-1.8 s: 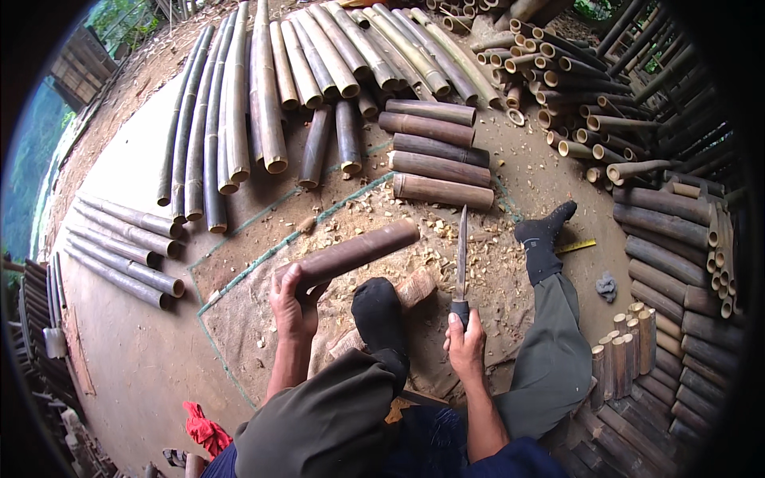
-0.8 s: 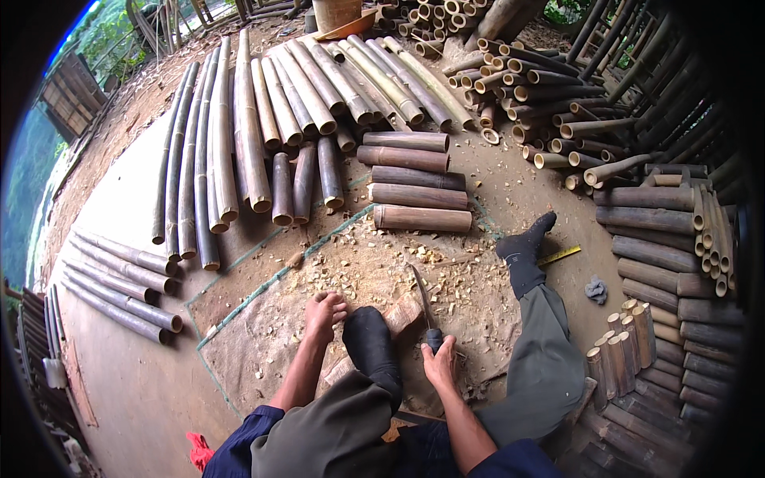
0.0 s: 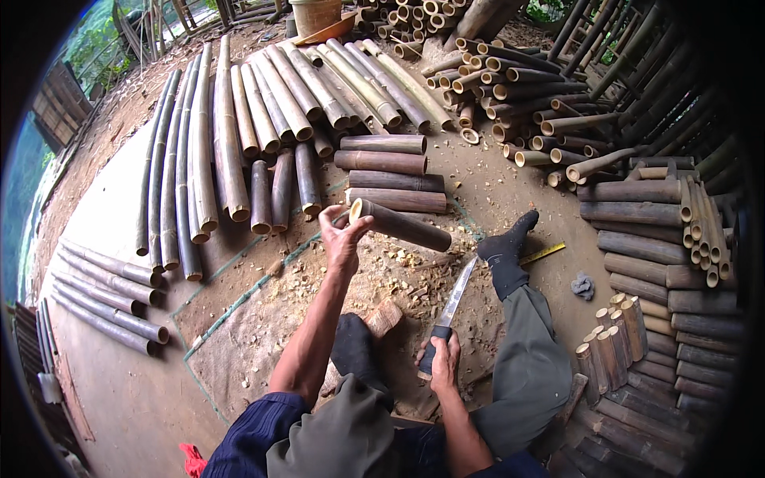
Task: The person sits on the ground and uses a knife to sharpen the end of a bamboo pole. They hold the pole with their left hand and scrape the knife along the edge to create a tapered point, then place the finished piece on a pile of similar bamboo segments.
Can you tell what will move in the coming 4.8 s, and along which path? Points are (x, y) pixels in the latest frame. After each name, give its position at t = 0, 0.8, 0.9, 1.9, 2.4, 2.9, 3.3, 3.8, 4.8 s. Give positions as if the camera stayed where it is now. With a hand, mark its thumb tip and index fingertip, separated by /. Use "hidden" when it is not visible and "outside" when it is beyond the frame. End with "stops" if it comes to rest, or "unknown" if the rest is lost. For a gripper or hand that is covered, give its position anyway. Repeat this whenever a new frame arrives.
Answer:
long knife with black handle: (452, 306) (392, 307) (395, 304) (398, 307) (389, 305) (390, 309) (392, 308) (387, 299) (391, 309)
short brown bamboo tube with node ring: (400, 226) (333, 305) stops
left hand: (361, 215)/(338, 207) (305, 282)/(301, 281) (305, 282)/(304, 280) (308, 290)/(301, 284) (314, 292)/(305, 284) (320, 299)/(307, 283) (317, 298)/(306, 287) (315, 296)/(300, 287) (314, 303)/(303, 287)
right hand: (432, 334)/(433, 335) (394, 346)/(409, 337) (394, 342)/(409, 333) (400, 345)/(414, 340) (392, 345)/(408, 339) (396, 344)/(410, 341) (394, 343)/(410, 339) (391, 343)/(408, 339) (391, 349)/(407, 345)

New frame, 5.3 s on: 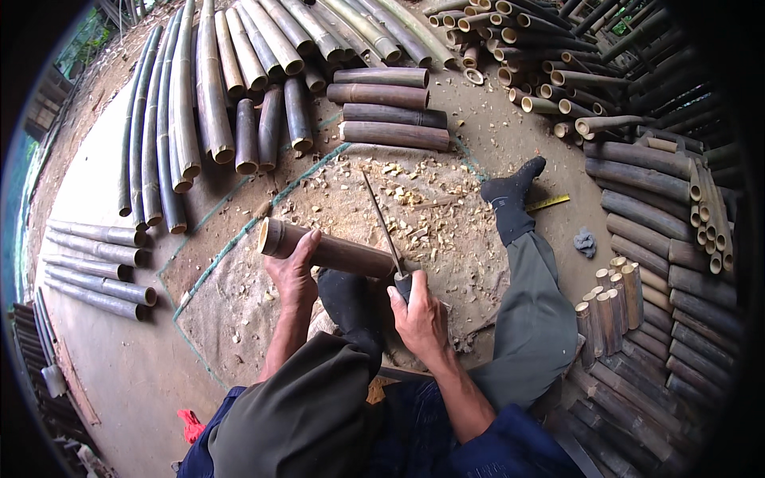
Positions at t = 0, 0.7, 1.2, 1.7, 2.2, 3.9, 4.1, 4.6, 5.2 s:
long knife with black handle: (388, 240) (397, 245) (393, 242) (404, 250) (395, 259) (397, 236) (400, 254) (394, 251) (409, 256)
short brown bamboo tube with node ring: (326, 251) (331, 250) (328, 251) (334, 247) (330, 255) (326, 250) (331, 252) (330, 256) (324, 197)
left hand: (317, 234)/(300, 229) (316, 247)/(302, 228) (308, 238)/(297, 232) (323, 239)/(306, 222) (313, 241)/(300, 229) (317, 249)/(297, 227) (321, 259)/(306, 232) (318, 252)/(296, 229) (321, 226)/(317, 185)

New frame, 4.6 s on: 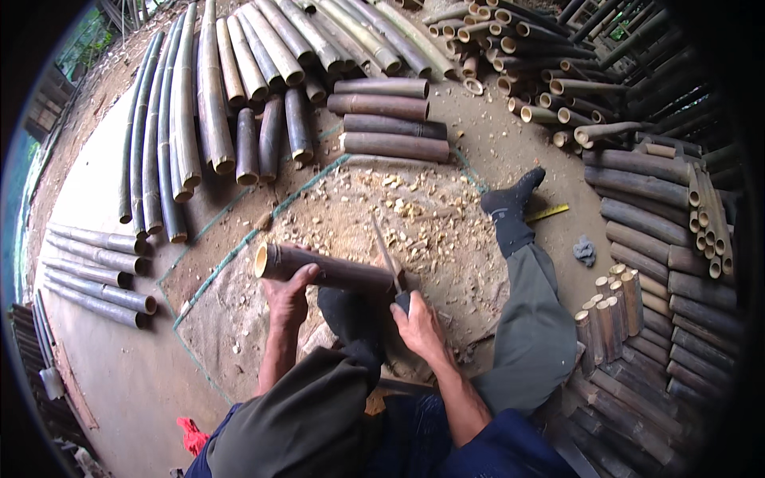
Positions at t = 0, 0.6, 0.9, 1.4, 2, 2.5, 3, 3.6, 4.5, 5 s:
long knife with black handle: (390, 264) (404, 268) (402, 267) (402, 264) (393, 256) (409, 266) (390, 265) (389, 261) (401, 256) (393, 254)
short brown bamboo tube with node ring: (325, 270) (319, 211) (332, 174) (328, 255) (333, 292) (340, 292) (342, 297) (340, 303) (332, 262) (323, 266)
left hand: (313, 267)/(292, 244) (317, 240)/(312, 199) (329, 212)/(309, 181) (312, 253)/(293, 234) (329, 308)/(304, 278) (340, 311)/(315, 282) (340, 323)/(323, 285) (334, 328)/(321, 291) (299, 242)/(289, 238) (289, 250)/(280, 244)

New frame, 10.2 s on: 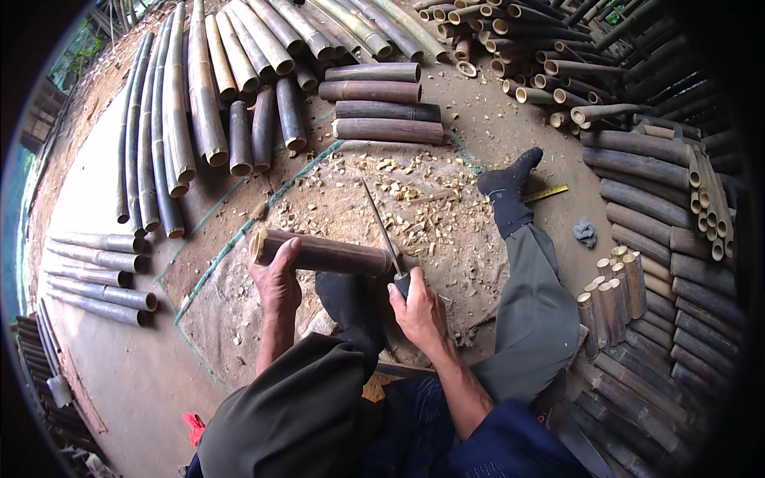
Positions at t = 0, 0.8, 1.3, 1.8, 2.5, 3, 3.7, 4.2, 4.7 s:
long knife with black handle: (386, 240) (405, 237) (394, 236) (390, 250) (400, 233) (393, 241) (399, 231) (391, 241) (392, 245)

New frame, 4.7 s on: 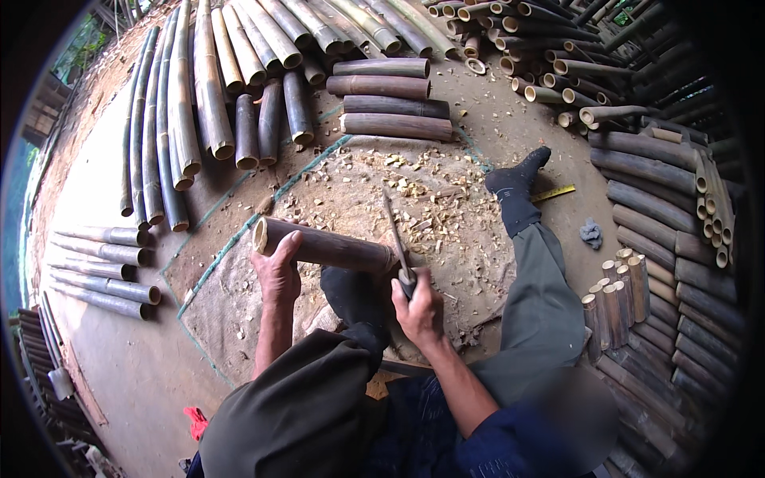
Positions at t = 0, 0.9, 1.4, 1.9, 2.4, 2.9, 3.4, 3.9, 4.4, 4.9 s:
long knife with black handle: (397, 243) (395, 249) (403, 244) (399, 235) (402, 234) (388, 246) (386, 248) (387, 248) (375, 246) (393, 249)
short brown bamboo tube with node ring: (323, 247) (328, 247) (330, 247) (326, 249) (322, 246) (340, 268) (340, 271) (346, 276) (346, 279) (354, 275)
left hand: (295, 236)/(281, 221) (300, 245)/(288, 219) (300, 227)/(287, 221) (303, 241)/(287, 223) (299, 242)/(280, 221) (319, 290)/(299, 247) (326, 290)/(293, 255) (329, 300)/(304, 258) (328, 306)/(313, 258) (333, 298)/(317, 257)
right hand: (391, 283)/(407, 282) (402, 285)/(417, 283) (407, 283)/(422, 282) (400, 284)/(415, 279) (401, 285)/(418, 279) (390, 287)/(405, 284) (390, 293)/(407, 288) (388, 294)/(405, 289) (385, 296)/(402, 287) (395, 288)/(411, 284)

